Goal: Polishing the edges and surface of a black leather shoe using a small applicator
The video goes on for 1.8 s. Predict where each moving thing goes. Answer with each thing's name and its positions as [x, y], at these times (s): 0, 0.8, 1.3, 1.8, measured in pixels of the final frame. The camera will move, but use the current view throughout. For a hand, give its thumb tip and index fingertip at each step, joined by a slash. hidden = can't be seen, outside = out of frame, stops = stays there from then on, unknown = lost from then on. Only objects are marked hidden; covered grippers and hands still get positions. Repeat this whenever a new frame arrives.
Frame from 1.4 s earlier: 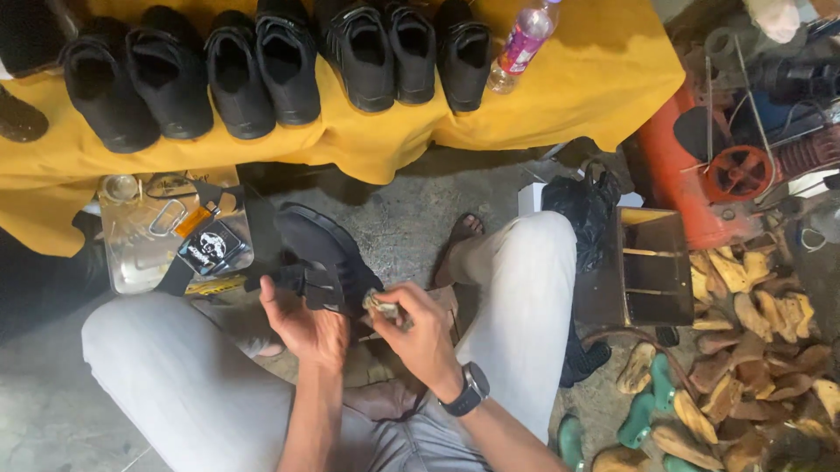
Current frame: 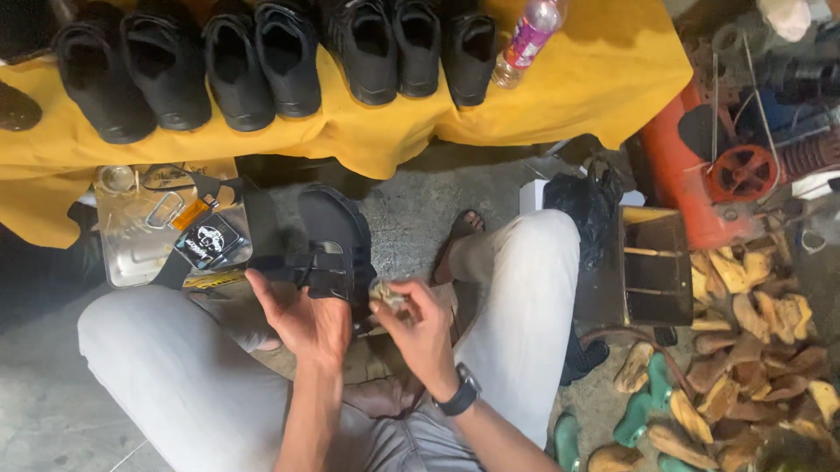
black leather shoe with strap: [336, 249] [359, 255] [342, 249] [323, 243]
small beige polish applicator: [385, 294] [401, 273] [395, 307] [390, 304]
left hand: [250, 272]/[280, 235] [276, 269]/[321, 234] [238, 270]/[286, 223] [213, 270]/[259, 211]
right hand: [371, 304]/[382, 287] [394, 276]/[395, 267] [394, 314]/[394, 304] [394, 316]/[399, 306]

